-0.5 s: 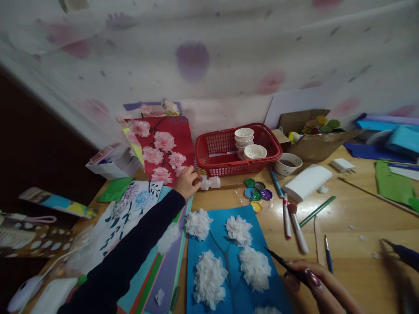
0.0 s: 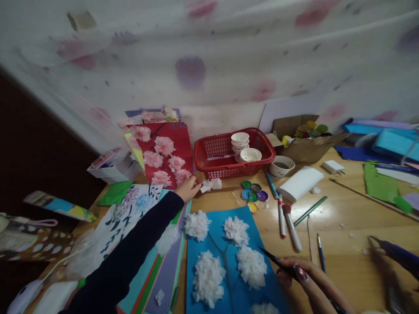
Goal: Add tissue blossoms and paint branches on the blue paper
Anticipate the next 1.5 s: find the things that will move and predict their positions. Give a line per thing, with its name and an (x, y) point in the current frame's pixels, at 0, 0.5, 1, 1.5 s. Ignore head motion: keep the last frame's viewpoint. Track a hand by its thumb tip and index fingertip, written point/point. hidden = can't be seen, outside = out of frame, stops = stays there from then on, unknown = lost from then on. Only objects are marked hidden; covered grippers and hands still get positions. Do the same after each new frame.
small folded white tissue piece: (206, 186) (241, 276) outside hidden
left hand: (204, 185)/(203, 181) (234, 284)/(220, 272) unknown

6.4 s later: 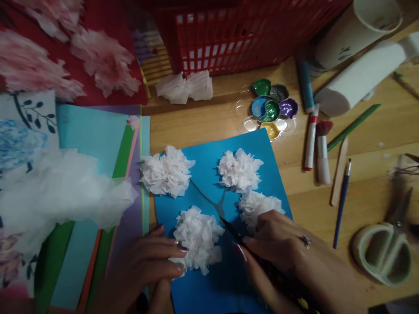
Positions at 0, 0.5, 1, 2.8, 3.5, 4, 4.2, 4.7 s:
black and teal paintbrush: (272, 270) (254, 248) (251, 247) (260, 254) (268, 270) (278, 283) (298, 291) (325, 295)
small folded white tissue piece: (177, 263) (179, 266) (181, 268) (182, 268) (180, 269) (176, 273) (174, 274) (164, 293)
right hand: (243, 245)/(248, 257) (233, 230)/(231, 236) (234, 231)/(229, 236) (243, 234)/(240, 245) (245, 241)/(242, 254) (245, 246)/(245, 263) (253, 247)/(245, 257) (259, 238)/(244, 246)

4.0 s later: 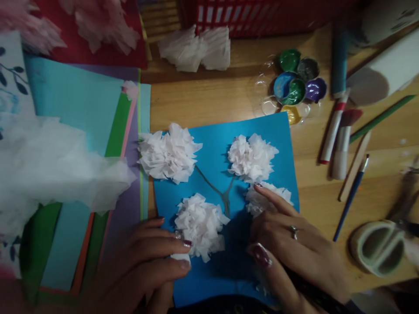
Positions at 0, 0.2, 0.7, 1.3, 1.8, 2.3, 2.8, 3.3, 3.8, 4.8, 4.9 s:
black and teal paintbrush: (295, 281) (323, 294) (354, 300) (325, 285) (346, 306) outside outside outside outside outside outside
small folded white tissue piece: (178, 261) (176, 263) (167, 285) (167, 280) (168, 289) (166, 291) (167, 287) (167, 292) (169, 292) (168, 300) (167, 300)
right hand: (257, 240)/(255, 257) (268, 242)/(259, 252) (274, 233)/(258, 241) (272, 232)/(251, 236) (282, 251)/(260, 271) (291, 274)/(270, 275) (285, 265)/(268, 273) (282, 262)/(264, 268) (274, 267)/(264, 280) (277, 280)/(264, 295) (279, 288)/(262, 300)

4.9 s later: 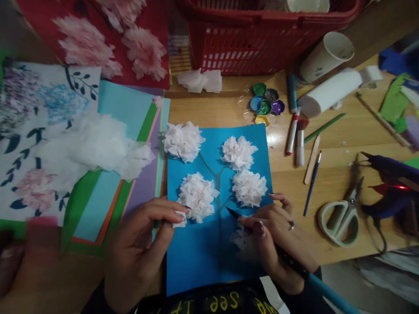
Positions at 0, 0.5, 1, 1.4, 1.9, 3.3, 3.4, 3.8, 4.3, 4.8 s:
black and teal paintbrush: (289, 261) (265, 246) (261, 243) (270, 251) (264, 227) (266, 234) (277, 243) (289, 246) (305, 246) (268, 227)
left hand: (172, 218)/(180, 225) (173, 215)/(182, 222) (172, 215)/(182, 224) (172, 217)/(182, 224) (174, 218)/(185, 226) (174, 217)/(182, 223) (174, 217)/(182, 221) (175, 214)/(182, 219) (160, 248)/(183, 244) (177, 268)/(201, 259)
right hand: (253, 222)/(242, 229) (235, 212)/(230, 220) (232, 209)/(227, 218) (232, 212)/(227, 222) (238, 201)/(231, 209) (238, 213)/(235, 212) (240, 216)/(236, 217) (249, 221)/(248, 231) (244, 225)/(260, 239) (232, 211)/(247, 232)

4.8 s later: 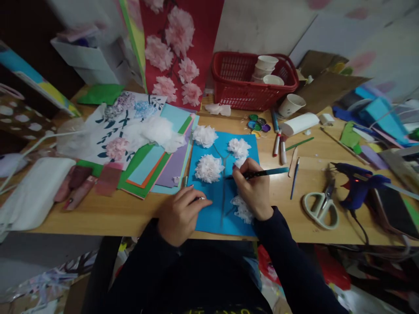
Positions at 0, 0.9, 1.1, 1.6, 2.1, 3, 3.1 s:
black and teal paintbrush: (257, 174) (259, 177) (261, 181) (263, 172) (259, 175) (263, 190) (264, 188)
right hand: (235, 168)/(244, 179) (233, 170)/(242, 182) (231, 174)/(241, 187) (240, 162)/(235, 175) (236, 165)/(232, 176) (235, 181)/(241, 194) (238, 180)/(242, 192)

